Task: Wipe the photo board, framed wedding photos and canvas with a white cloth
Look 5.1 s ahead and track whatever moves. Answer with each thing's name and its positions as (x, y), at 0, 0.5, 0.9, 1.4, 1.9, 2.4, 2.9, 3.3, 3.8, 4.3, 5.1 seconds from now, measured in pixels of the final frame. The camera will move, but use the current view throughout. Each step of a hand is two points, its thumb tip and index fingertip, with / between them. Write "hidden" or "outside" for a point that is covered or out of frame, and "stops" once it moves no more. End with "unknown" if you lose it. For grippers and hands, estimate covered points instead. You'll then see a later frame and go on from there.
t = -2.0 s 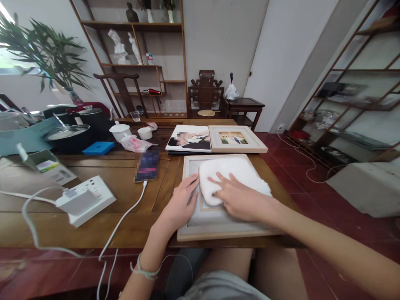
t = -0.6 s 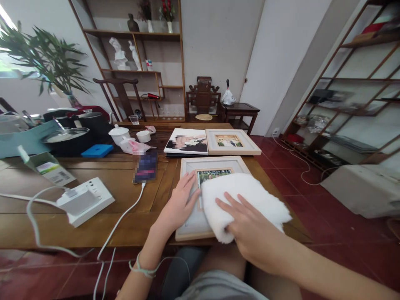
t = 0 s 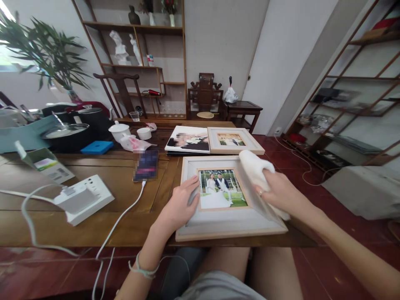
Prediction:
white fluffy cloth: (259, 177) (202, 158) (235, 160) (241, 158) (263, 204) (245, 164) (253, 198) (245, 183) (243, 175) (243, 194) (251, 224)
right hand: (258, 183)/(257, 182) (204, 173)/(195, 174) (241, 174)/(230, 179) (246, 170)/(238, 169) (265, 232)/(256, 235) (239, 180)/(229, 174) (252, 226)/(237, 224) (235, 205)/(230, 201) (236, 193)/(224, 189) (233, 217)/(221, 210) (248, 259)/(231, 256)

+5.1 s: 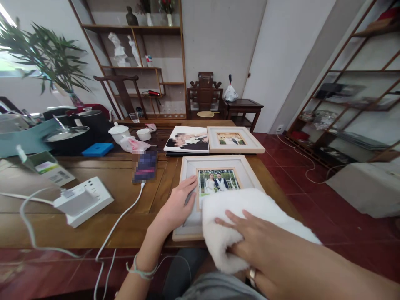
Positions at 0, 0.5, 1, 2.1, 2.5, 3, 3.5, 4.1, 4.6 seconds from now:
white fluffy cloth: (250, 225) (229, 162) (241, 211) (223, 208) (274, 209) (255, 155) (212, 159) (253, 153) (262, 202)
left hand: (197, 192)/(202, 181) (197, 192)/(203, 182) (195, 192)/(200, 180) (194, 184)/(196, 173) (198, 189)/(201, 184) (200, 197)/(202, 186) (199, 198)/(201, 187) (198, 194)/(202, 188) (197, 193)/(203, 188)
right hand: (246, 261)/(229, 257) (223, 179)/(211, 173) (240, 242)/(226, 245) (215, 250)/(204, 241) (269, 243)/(252, 243) (251, 160)/(250, 161) (217, 172)/(209, 175) (254, 166)/(243, 168) (267, 227)/(247, 224)

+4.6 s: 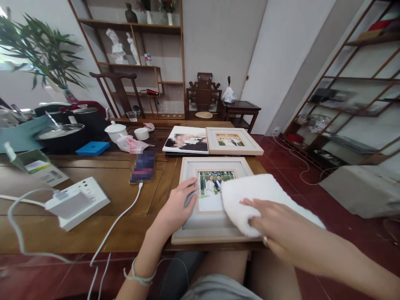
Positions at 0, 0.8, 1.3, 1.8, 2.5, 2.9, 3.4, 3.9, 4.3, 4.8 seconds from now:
white fluffy cloth: (262, 204) (249, 172) (254, 189) (245, 178) (236, 163) (251, 214) (236, 170) (245, 209) (235, 216) (224, 197)
left hand: (197, 195)/(203, 190) (197, 194)/(201, 189) (197, 194)/(201, 190) (198, 194)/(200, 191) (198, 194)/(201, 191) (197, 194)/(200, 189) (196, 199)/(202, 189) (195, 194)/(200, 186) (196, 190)/(201, 185) (192, 188)/(198, 176)
right hand: (267, 230)/(247, 227) (246, 188)/(236, 187) (254, 212)/(238, 203) (246, 200)/(229, 195) (232, 180)/(219, 173) (251, 245)/(227, 237) (231, 188)/(216, 180) (235, 237)/(220, 227) (227, 248)/(209, 235) (222, 231)/(206, 227)

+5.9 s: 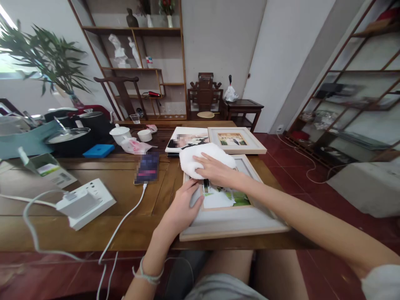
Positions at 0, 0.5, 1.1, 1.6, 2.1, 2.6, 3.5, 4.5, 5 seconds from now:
white fluffy cloth: (206, 159) (252, 158) (265, 179) (255, 171) (264, 196) (243, 162) (239, 171) (234, 169) (230, 206)
left hand: (204, 196)/(204, 185) (202, 195)/(204, 185) (203, 195)/(206, 184) (204, 197)/(206, 181) (202, 194)/(205, 179) (202, 194)/(207, 182) (200, 192)/(205, 182) (199, 192)/(206, 183) (198, 184)/(204, 179)
right hand: (210, 172)/(198, 174) (256, 170)/(242, 173) (274, 198)/(252, 196) (252, 188)/(239, 179) (262, 219)/(242, 214) (237, 177)/(227, 171) (234, 188)/(222, 181) (227, 187)/(213, 176) (219, 238)/(206, 231)

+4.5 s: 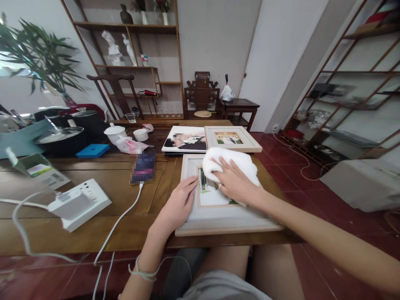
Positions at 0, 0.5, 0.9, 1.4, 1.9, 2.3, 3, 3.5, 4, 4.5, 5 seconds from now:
white fluffy cloth: (230, 167) (226, 204) (225, 207) (277, 193) (227, 154) (210, 158) (225, 196) (207, 154) (252, 156) (244, 163) (249, 189)
left hand: (196, 190)/(202, 181) (194, 183)/(200, 178) (197, 184)/(202, 179) (200, 191)/(203, 184) (200, 192)/(203, 184) (197, 187)/(200, 179) (197, 186)/(200, 178) (200, 192)/(202, 185) stops
right hand: (223, 185)/(209, 175) (215, 235)/(203, 229) (212, 242)/(202, 234) (271, 213)/(256, 211) (218, 167)/(208, 164) (204, 173)/(194, 171) (231, 219)/(225, 216) (211, 162)/(197, 162) (256, 162)/(242, 165) (245, 177)/(235, 175) (251, 213)/(233, 207)

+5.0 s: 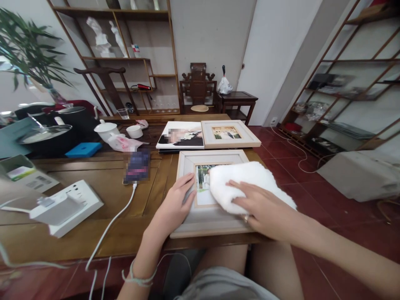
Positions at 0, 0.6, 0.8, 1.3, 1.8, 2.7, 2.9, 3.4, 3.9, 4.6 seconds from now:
white fluffy cloth: (248, 187) (246, 174) (251, 212) (231, 157) (246, 211) (242, 197) (242, 225) (230, 153) (242, 211) (212, 169)
left hand: (196, 191)/(199, 179) (196, 192)/(200, 179) (196, 191)/(199, 179) (195, 192)/(200, 180) (196, 190)/(200, 179) (195, 190)/(197, 178) (194, 189)/(198, 178) (194, 189)/(198, 178) (194, 189)/(199, 179) (188, 184)/(190, 168)
right hand: (250, 211)/(231, 205) (242, 196)/(228, 194) (254, 241)/(234, 241) (227, 176)/(215, 169) (250, 241)/(226, 237) (243, 223)/(221, 219) (248, 262)/(218, 257) (227, 170)/(212, 164) (250, 240)/(219, 237) (206, 190)/(192, 182)

